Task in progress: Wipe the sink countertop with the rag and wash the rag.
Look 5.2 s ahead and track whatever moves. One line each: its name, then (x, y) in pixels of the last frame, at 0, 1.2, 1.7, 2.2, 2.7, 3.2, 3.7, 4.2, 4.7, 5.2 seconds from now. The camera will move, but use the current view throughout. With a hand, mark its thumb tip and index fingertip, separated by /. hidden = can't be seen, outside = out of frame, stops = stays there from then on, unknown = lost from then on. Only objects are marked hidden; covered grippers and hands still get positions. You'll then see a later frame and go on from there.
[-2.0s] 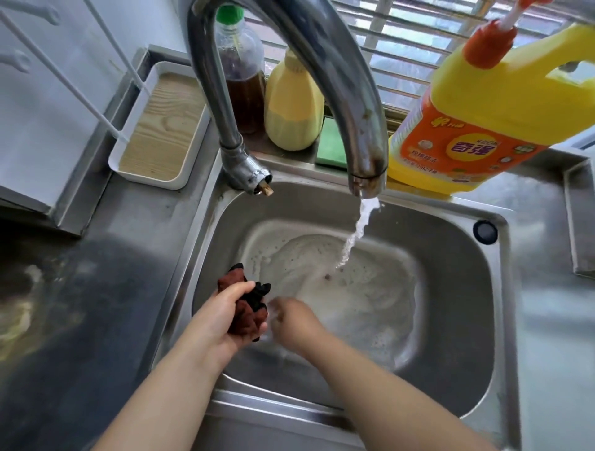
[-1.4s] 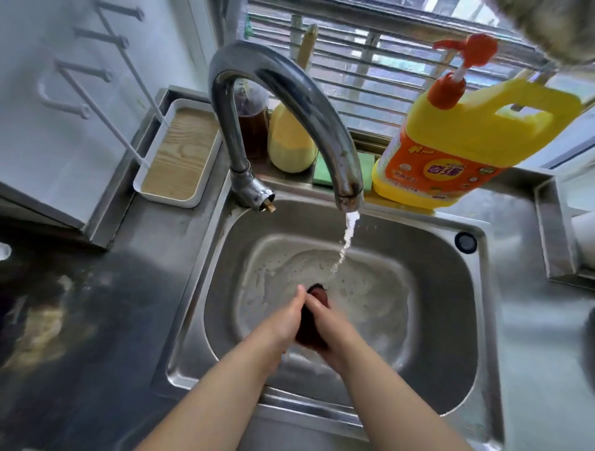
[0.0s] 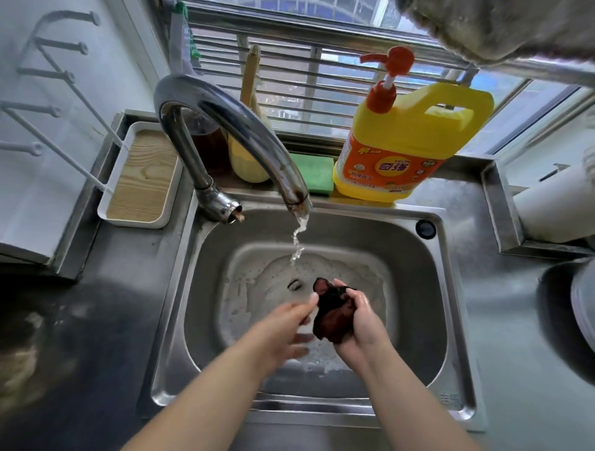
reddish-brown and black rag: (334, 312) (329, 326) (332, 316) (323, 307) (311, 311) (310, 315) (318, 304) (321, 304) (323, 316) (334, 317)
left hand: (318, 297)/(317, 310) (342, 288)/(363, 312) (338, 346)/(345, 329) (328, 335)/(341, 316) (301, 339)/(307, 328) (298, 315)/(298, 322) (325, 326)/(315, 303) (314, 290)/(315, 298) (302, 304)/(314, 314) (287, 299)/(302, 312)
right hand: (340, 290)/(330, 284) (341, 277)/(332, 311) (310, 288)/(300, 289) (329, 278)/(318, 277) (316, 352)/(303, 280) (320, 317)/(314, 311) (317, 321)/(315, 293) (340, 293)/(343, 286) (345, 305)/(346, 284) (382, 277)/(380, 281)

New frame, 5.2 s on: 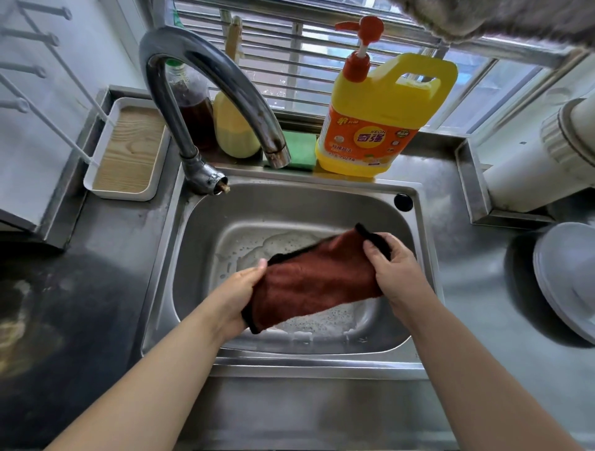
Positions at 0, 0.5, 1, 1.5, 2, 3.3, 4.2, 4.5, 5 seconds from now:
reddish-brown and black rag: (316, 279) (329, 288) (333, 239) (296, 323) (304, 254) (235, 231) (247, 247) (327, 254) (259, 310)
left hand: (272, 263)/(287, 277) (310, 266)/(340, 293) (253, 261)/(260, 267) (231, 264)/(243, 267) (189, 262)/(207, 262) (209, 270)/(225, 267) (221, 277)/(234, 275) (222, 282)/(233, 281) (209, 280)/(224, 279)
right hand: (361, 240)/(358, 244) (313, 287)/(313, 289) (350, 256)/(330, 231) (286, 316)/(282, 325) (311, 251)/(302, 248) (246, 238)/(231, 221) (258, 255)/(238, 252) (335, 272)/(317, 249) (256, 300)/(251, 302)

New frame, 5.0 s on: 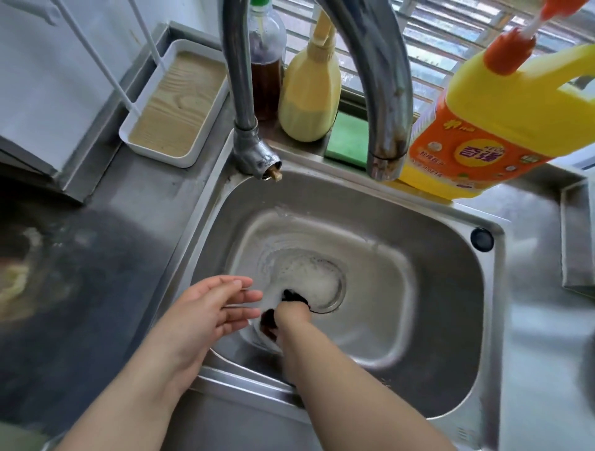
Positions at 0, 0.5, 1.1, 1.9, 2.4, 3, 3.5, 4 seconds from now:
reddish-brown and black rag: (277, 314) (321, 234) (310, 319) (286, 337) (300, 268) (327, 287) (346, 311) (362, 331)
left hand: (236, 282)/(252, 285) (221, 274)/(238, 276) (219, 273)/(236, 275) (243, 275)/(257, 279) (235, 256)/(250, 261) (333, 305)/(332, 300) (278, 154)/(289, 178) (283, 170)/(279, 171)
right hand: (276, 303)/(270, 303) (328, 248)/(314, 232) (320, 343)/(304, 333) (282, 316)/(281, 327) (313, 274)/(297, 269) (316, 279)/(303, 277) (343, 298)/(352, 280) (360, 318)/(371, 301)

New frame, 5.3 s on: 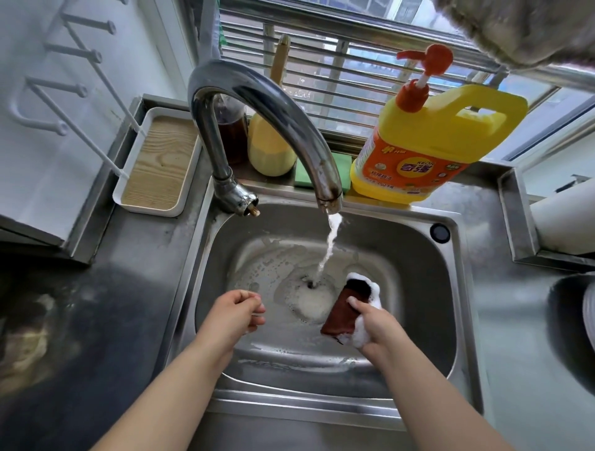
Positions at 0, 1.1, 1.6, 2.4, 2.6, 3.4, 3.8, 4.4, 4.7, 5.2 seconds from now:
reddish-brown and black rag: (351, 309) (305, 271) (302, 270) (314, 263) (313, 272) (308, 249) (318, 247) (327, 253) (358, 256) (312, 234)
left hand: (255, 300)/(261, 301) (294, 271)/(305, 264) (309, 249)/(327, 259) (304, 244)/(318, 258) (314, 241)/(327, 252) (291, 227)/(326, 252) (313, 234)/(325, 247) (300, 227)/(330, 242) (340, 216)/(357, 238) (306, 198)/(315, 203)
right hand: (344, 301)/(348, 284) (309, 259)/(309, 255) (297, 242)/(300, 257) (303, 250)/(302, 265) (313, 232)/(319, 262) (304, 247)/(306, 238) (299, 230)/(307, 258) (348, 214)/(332, 229) (384, 222)/(357, 230) (340, 203)/(300, 211)

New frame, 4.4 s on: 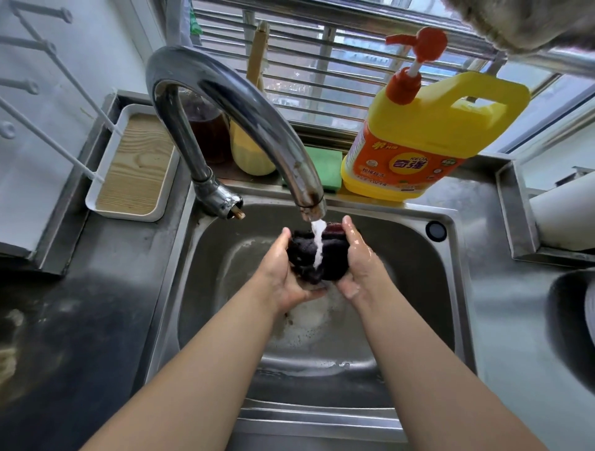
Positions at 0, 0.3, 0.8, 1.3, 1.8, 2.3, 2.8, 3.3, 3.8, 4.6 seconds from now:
reddish-brown and black rag: (318, 256) (351, 258) (300, 237) (286, 252) (299, 253) (298, 254) (296, 254) (311, 271) (304, 254) (306, 271)
left hand: (289, 229)/(321, 244) (330, 217)/(350, 239) (292, 199)/(302, 204) (273, 223)/(309, 236) (299, 216)/(307, 242) (290, 243)/(295, 232) (311, 218)/(316, 244) (304, 240)/(318, 245) (283, 241)/(327, 255) (241, 273)/(247, 275)
right hand: (338, 214)/(323, 229) (377, 223)/(349, 231) (330, 203)/(287, 212) (291, 209)/(289, 213) (281, 231)/(289, 262) (309, 235)/(299, 245) (272, 244)/(287, 257) (318, 228)/(309, 248) (290, 250)/(297, 241) (300, 235)/(301, 269)

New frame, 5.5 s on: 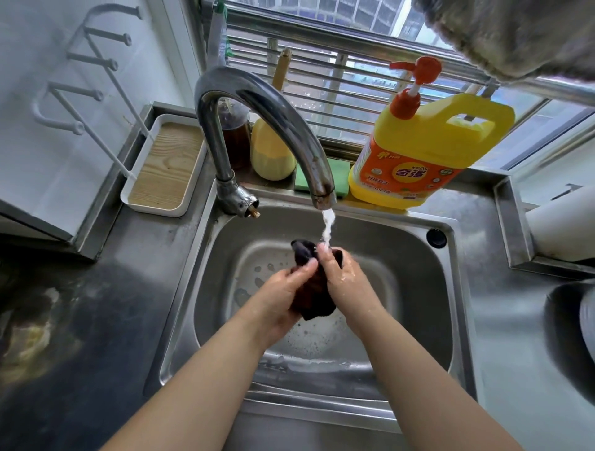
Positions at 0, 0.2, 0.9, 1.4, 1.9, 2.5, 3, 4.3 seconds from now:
reddish-brown and black rag: (313, 284) (306, 280) (306, 282) (305, 296) (316, 290) (338, 295) (331, 302) (344, 300)
left hand: (317, 267)/(328, 274) (302, 272)/(304, 266) (259, 239)/(297, 253) (315, 292)/(321, 291) (325, 287)/(328, 295) (242, 194)/(269, 213) (240, 195)/(264, 212) (328, 300)/(328, 306)
right hand: (317, 245)/(311, 257) (308, 255)/(323, 251) (328, 269)/(332, 257) (347, 267)/(353, 251) (307, 261)/(319, 263) (324, 280)/(329, 278) (318, 285)/(325, 287) (345, 312)/(344, 309)

